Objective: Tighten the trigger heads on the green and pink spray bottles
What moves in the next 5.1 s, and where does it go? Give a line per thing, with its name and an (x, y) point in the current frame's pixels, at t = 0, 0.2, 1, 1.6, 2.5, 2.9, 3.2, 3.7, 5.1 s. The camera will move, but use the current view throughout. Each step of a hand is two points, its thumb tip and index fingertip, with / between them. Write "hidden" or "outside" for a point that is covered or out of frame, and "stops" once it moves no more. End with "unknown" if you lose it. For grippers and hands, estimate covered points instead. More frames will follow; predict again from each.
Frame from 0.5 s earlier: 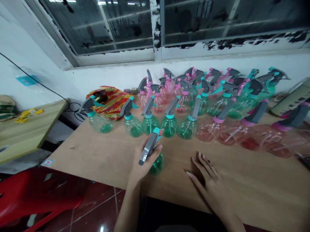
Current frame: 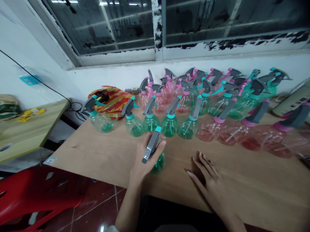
green spray bottle: (155, 155) (156, 155) (155, 157) (112, 141) (114, 120) (114, 118) stops
green spray bottle: (133, 121) (133, 121) (133, 121) (133, 121) (132, 123) (132, 125) (130, 151) (156, 159) (168, 155)
left hand: (163, 141)/(162, 139) (165, 142)/(162, 142) (162, 164)/(154, 139) (114, 145)/(108, 138) (114, 126)/(107, 116) (106, 141)/(106, 134) (129, 151)/(123, 129) (159, 152)/(160, 138) (173, 148)/(177, 135)
right hand: (190, 175)/(193, 158) (190, 175)/(193, 158) (191, 175)/(193, 159) (183, 165)/(184, 152) (124, 122)/(137, 116) (124, 124)/(137, 120) (128, 152)/(133, 143) (159, 172)/(163, 157) (208, 176)/(211, 160)

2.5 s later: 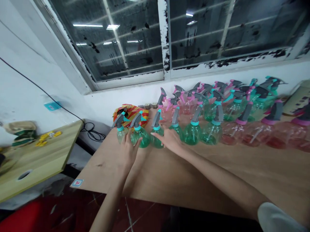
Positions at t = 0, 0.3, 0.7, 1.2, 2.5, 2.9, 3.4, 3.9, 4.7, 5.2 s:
green spray bottle: (157, 133) (157, 135) (164, 159) (192, 164) (205, 158) (205, 157) (205, 157) (208, 160) stops
left hand: (141, 137)/(133, 129) (141, 151)/(137, 145) (168, 157)/(155, 137) (197, 155)/(193, 142) (209, 150)/(209, 137) (208, 148)/(206, 136) (210, 148)/(211, 139) (213, 151)/(210, 140) (212, 150)/(210, 137) (214, 149)/(214, 145)
right hand: (153, 132)/(160, 126) (153, 134)/(160, 130) (163, 160)/(165, 150) (201, 177)/(198, 162) (248, 179)/(244, 161) (249, 179)/(244, 162) unknown

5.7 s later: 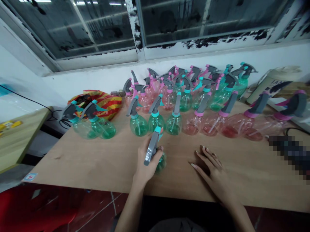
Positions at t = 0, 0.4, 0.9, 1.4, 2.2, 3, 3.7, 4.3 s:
green spray bottle: (156, 156) (156, 156) (157, 157) (158, 158) (158, 158) (158, 159) (156, 159) (116, 137)
left hand: (160, 147)/(160, 135) (160, 147)/(160, 132) (162, 149)/(165, 141) (163, 149)/(164, 134) (165, 151)/(169, 140) (173, 161)/(156, 125) (162, 170)/(155, 149) (120, 143)/(111, 135)

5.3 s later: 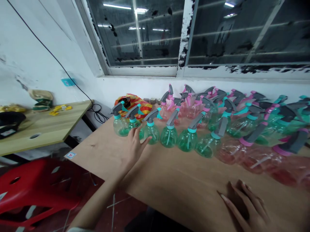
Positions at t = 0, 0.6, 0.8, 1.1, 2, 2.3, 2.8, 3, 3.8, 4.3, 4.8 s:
green spray bottle: (169, 132) (169, 132) (169, 140) (182, 167) (200, 177) (200, 177) (201, 175) stops
left hand: (150, 136)/(144, 126) (173, 140)/(162, 130) (172, 151)/(161, 139) (189, 179)/(173, 160) (215, 173)/(209, 150) unknown

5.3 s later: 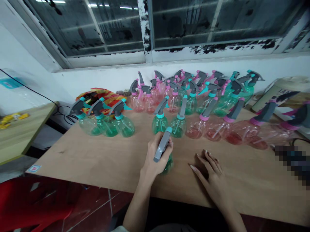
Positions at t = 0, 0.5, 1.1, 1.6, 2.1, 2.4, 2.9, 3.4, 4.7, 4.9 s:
green spray bottle: (165, 156) (165, 157) (166, 158) (166, 159) (170, 155) (169, 155) (170, 156) (170, 156) (139, 129) (141, 125)
left hand: (171, 143)/(171, 144) (170, 148)/(173, 136) (172, 148)/(175, 141) (172, 147)/(175, 144) (175, 146)/(176, 135) (175, 145)/(177, 135) (176, 143)/(178, 137) (177, 143)/(179, 138) (143, 131)/(135, 126) (145, 127)/(138, 122)

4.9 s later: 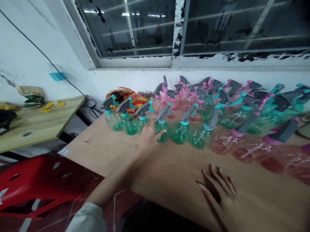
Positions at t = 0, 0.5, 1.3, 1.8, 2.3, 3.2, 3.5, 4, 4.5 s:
green spray bottle: (182, 129) (182, 129) (182, 126) (181, 141) (193, 168) (188, 173) (187, 171) (189, 168) (190, 167)
left hand: (165, 130)/(159, 123) (159, 136)/(155, 126) (184, 131)/(188, 123) (182, 149)/(188, 138) (188, 184)/(191, 171) (191, 165)/(203, 150) (191, 164)/(197, 157) (193, 159)/(196, 145) (192, 158)/(197, 143)
right hand: (204, 191)/(202, 173) (196, 186)/(198, 170) (176, 179)/(174, 164) (183, 166)/(192, 148) (186, 183)/(194, 159) (201, 185)/(208, 165) stops

